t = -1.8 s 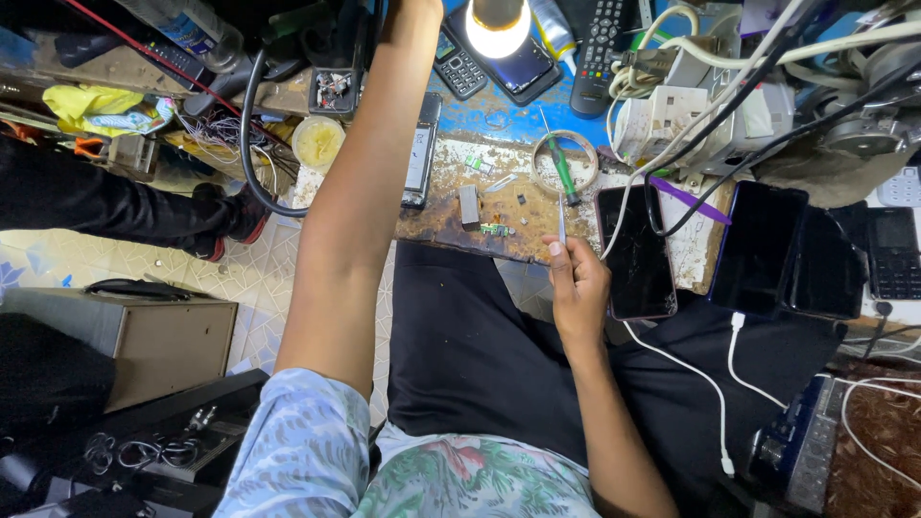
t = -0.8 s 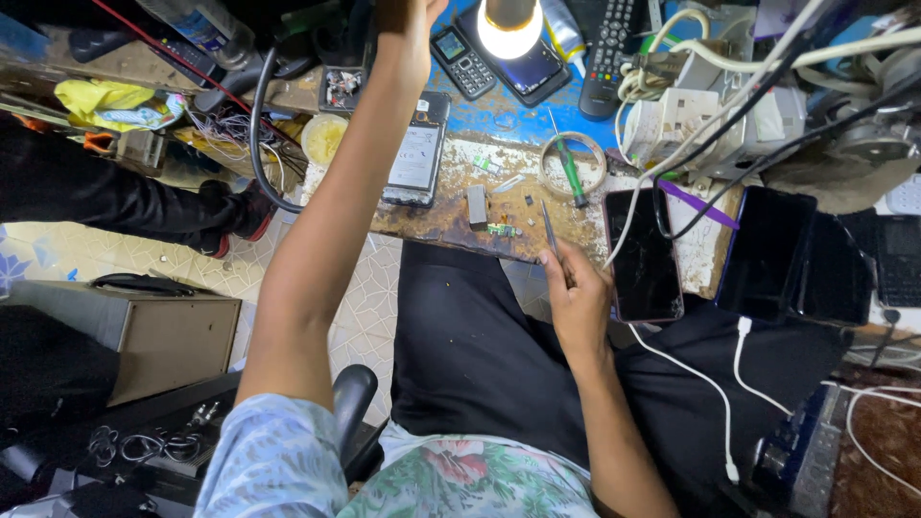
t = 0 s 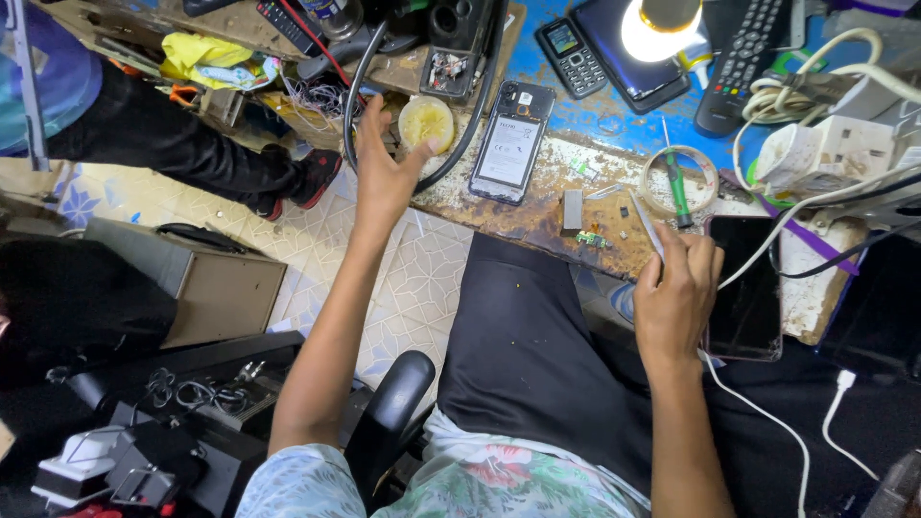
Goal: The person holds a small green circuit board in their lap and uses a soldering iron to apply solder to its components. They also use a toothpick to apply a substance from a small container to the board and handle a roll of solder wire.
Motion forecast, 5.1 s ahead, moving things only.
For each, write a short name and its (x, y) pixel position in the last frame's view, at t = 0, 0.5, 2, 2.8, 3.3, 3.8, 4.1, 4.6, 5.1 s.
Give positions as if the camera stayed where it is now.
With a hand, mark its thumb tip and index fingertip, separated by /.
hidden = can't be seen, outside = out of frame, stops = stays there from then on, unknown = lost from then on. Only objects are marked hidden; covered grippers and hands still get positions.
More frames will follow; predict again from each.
small round container of yellow flux: (426, 125) (422, 124) (560, 279) (555, 272) (555, 273) (550, 267) stops
wooden toothpick: hidden hidden (565, 285) (568, 280) (567, 284) (614, 250) (605, 245) stops
left hand: (430, 142)/(378, 100) (445, 148)/(399, 105) (552, 310)/(563, 240) (548, 302)/(554, 234) (550, 301)/(554, 234) (546, 297)/(547, 229) stops
right hand: (658, 258)/(659, 224) (654, 258)/(651, 233) (584, 288)/(582, 287) (595, 283)/(592, 282) (596, 283)/(593, 284) (636, 260)/(638, 258) (629, 256)/(628, 253) stops

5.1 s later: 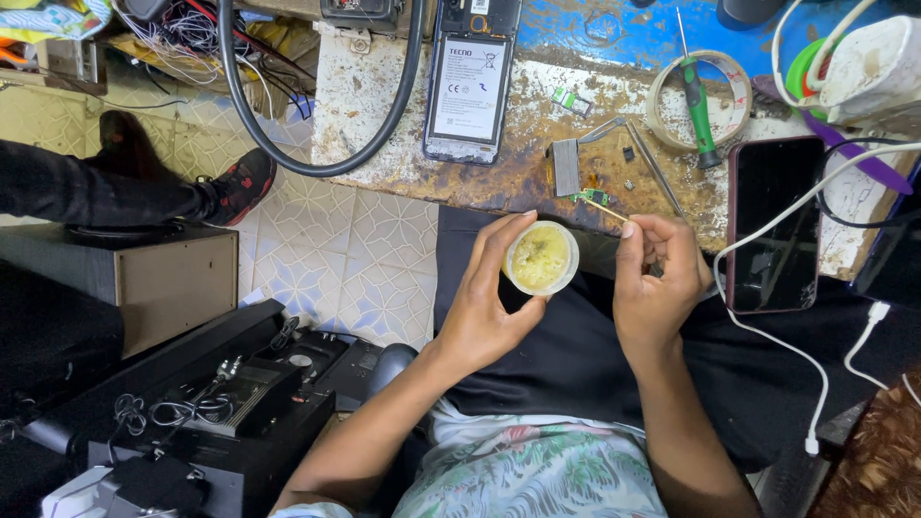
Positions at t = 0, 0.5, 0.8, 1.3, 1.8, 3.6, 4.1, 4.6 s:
small round container of yellow flux: (541, 258) (541, 258) (541, 258) (451, 227) (321, 67) stops
wooden toothpick: (604, 210) (610, 213) (565, 267) hidden hidden hidden hidden hidden
left hand: (540, 293)/(533, 212) (540, 294)/(533, 213) (538, 293)/(531, 212) (483, 261)/(402, 193) (355, 100)/(267, 43) unknown
right hand: (642, 221)/(640, 219) (648, 225)/(646, 223) (593, 265)/(592, 264) (621, 270)/(645, 287) (629, 287)/(645, 288) unknown

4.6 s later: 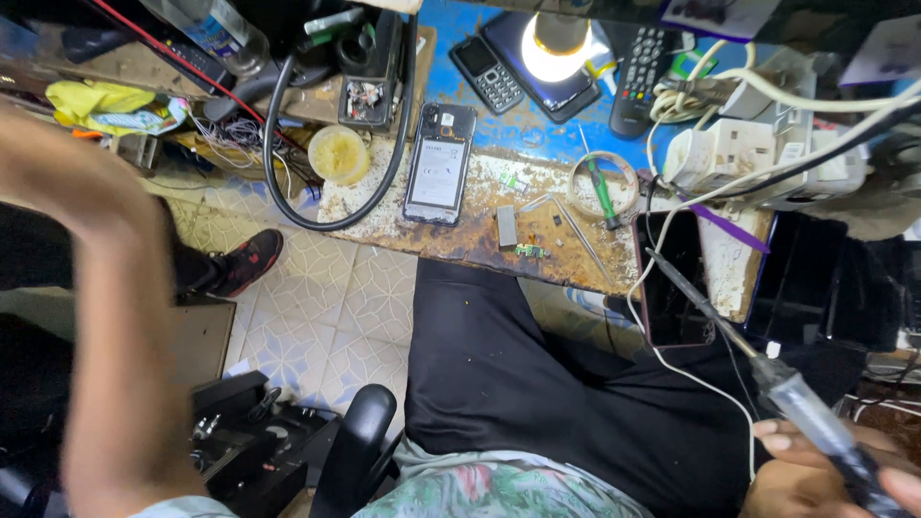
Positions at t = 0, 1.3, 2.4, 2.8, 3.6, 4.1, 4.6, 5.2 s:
soldering iron: (784, 386) (574, 254) (642, 282) (626, 298) (617, 301) (635, 307) (628, 299) (608, 303)
white spool of solder wire: hidden (501, 296) (488, 269) stops
left hand: (49, 89)/outside (533, 309)/(539, 305) (502, 265)/(486, 266) stops
right hand: (866, 463)/(779, 435) (554, 299)/(543, 287) (653, 303)/(683, 293) (638, 309)/(647, 302) (626, 305)/(635, 298) (631, 322)/(648, 310) (627, 299)/(643, 295) (607, 297)/(620, 295)

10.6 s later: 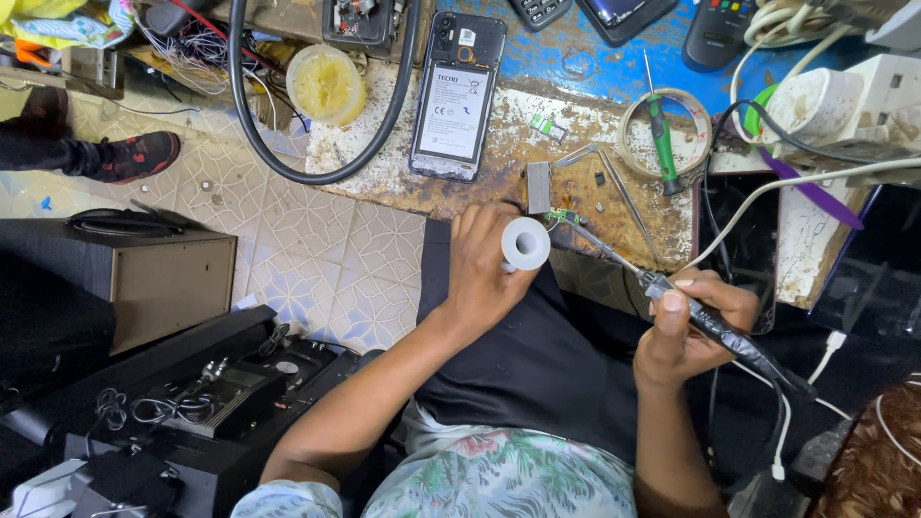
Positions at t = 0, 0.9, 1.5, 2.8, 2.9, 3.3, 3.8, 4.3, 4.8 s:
soldering iron: (678, 299) (672, 300) (665, 299) (665, 286) (665, 288) (666, 289) (665, 296) (663, 286) (663, 284)
white spool of solder wire: (525, 245) (523, 241) (527, 243) (528, 244) (528, 245) (527, 244) (516, 244) (505, 245) (503, 244)
left hand: (542, 244)/(527, 235) (542, 243)/(526, 232) (547, 246)/(528, 234) (548, 246)/(528, 236) (547, 246)/(527, 236) (545, 246)/(528, 233) (535, 239)/(526, 233) (522, 232)/(518, 235) (520, 234)/(517, 240)
right hand: (675, 291)/(688, 291) (664, 292)/(677, 292) (657, 292)/(674, 289) (656, 273)/(672, 276) (655, 273)/(670, 276) (657, 278)/(670, 281) (660, 283)/(676, 284) (653, 270)/(668, 271) (655, 270)/(670, 272)

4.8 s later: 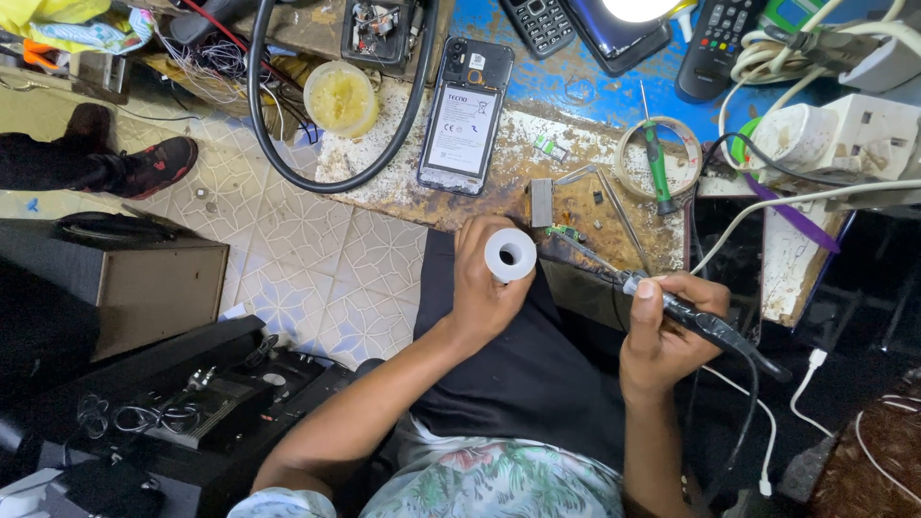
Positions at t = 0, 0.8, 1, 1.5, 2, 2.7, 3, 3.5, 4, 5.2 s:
soldering iron: (659, 298) (680, 322) (684, 327) (807, 352) outside (698, 337) (708, 349) (718, 341) (732, 346) (676, 332)
white spool of solder wire: (509, 255) (416, 227) (391, 194) (389, 182) stops
small grey metal block: (541, 203) (541, 203) (541, 203) (541, 203) (541, 203) (541, 203) (544, 206) (535, 169) (540, 162) (540, 162)
left hand: (526, 245)/(523, 251) (446, 219)/(427, 198) (415, 190)/(362, 158) (417, 182)/(372, 150) (417, 192)/(376, 156) (530, 244)/(500, 191) (558, 233)/(556, 177) (553, 195)/(547, 145) (535, 235)/(544, 211) (555, 249)/(545, 240)
right hand: (652, 284)/(666, 286) (689, 320)/(703, 317) (688, 324)/(703, 319) (770, 401)/(794, 386) (793, 301)/outside (675, 365)/(692, 348) (689, 368)/(705, 357) (703, 365)/(715, 349) (713, 366)/(727, 347) (669, 335)/(685, 323)

